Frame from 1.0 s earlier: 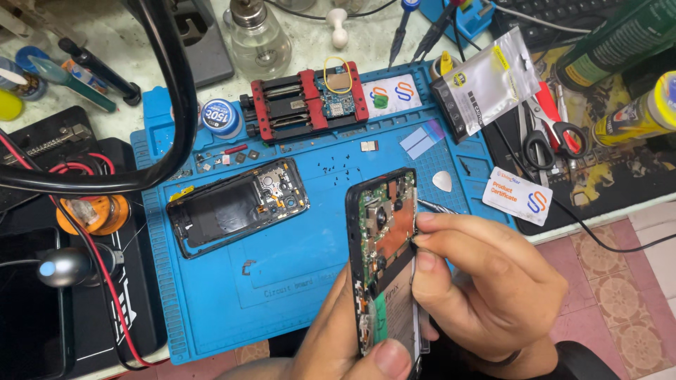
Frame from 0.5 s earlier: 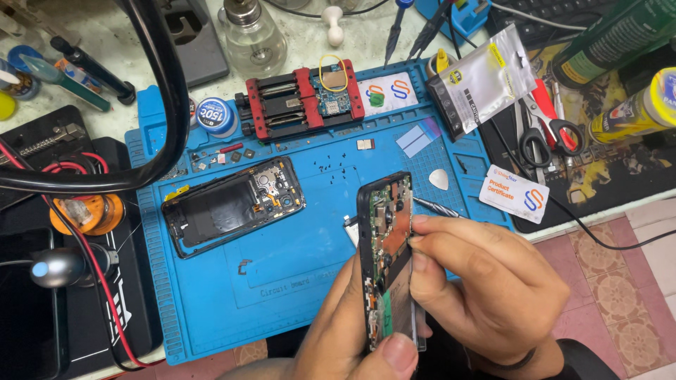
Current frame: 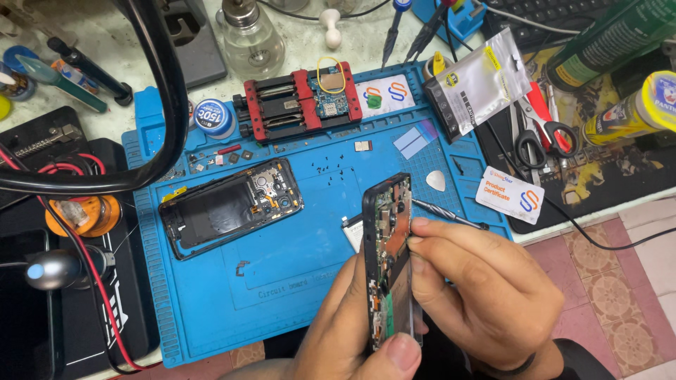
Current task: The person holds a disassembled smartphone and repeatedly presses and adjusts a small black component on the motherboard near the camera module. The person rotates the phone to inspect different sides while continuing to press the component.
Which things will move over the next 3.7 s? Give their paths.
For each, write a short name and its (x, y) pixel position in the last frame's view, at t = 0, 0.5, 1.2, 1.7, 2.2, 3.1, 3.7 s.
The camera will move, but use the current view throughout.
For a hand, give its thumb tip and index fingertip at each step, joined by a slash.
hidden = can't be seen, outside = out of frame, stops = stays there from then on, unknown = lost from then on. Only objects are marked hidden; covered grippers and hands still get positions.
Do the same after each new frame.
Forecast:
opened smartphone with exposed motherboard: (390, 270) (407, 280) (397, 300) (385, 247) (386, 255) (362, 257) (363, 260)
left hand: (412, 342)/(393, 227) (411, 355)/(400, 239) (382, 363)/(418, 275) (385, 274)/(372, 245) (388, 279)/(367, 253) (378, 269)/(346, 253) (374, 267)/(345, 247)
right hand: (418, 249)/(427, 238) (441, 265)/(425, 193) (436, 290)/(432, 246) (417, 256)/(428, 214) (419, 271)/(414, 235) (400, 288)/(396, 250) (400, 279)/(403, 248)

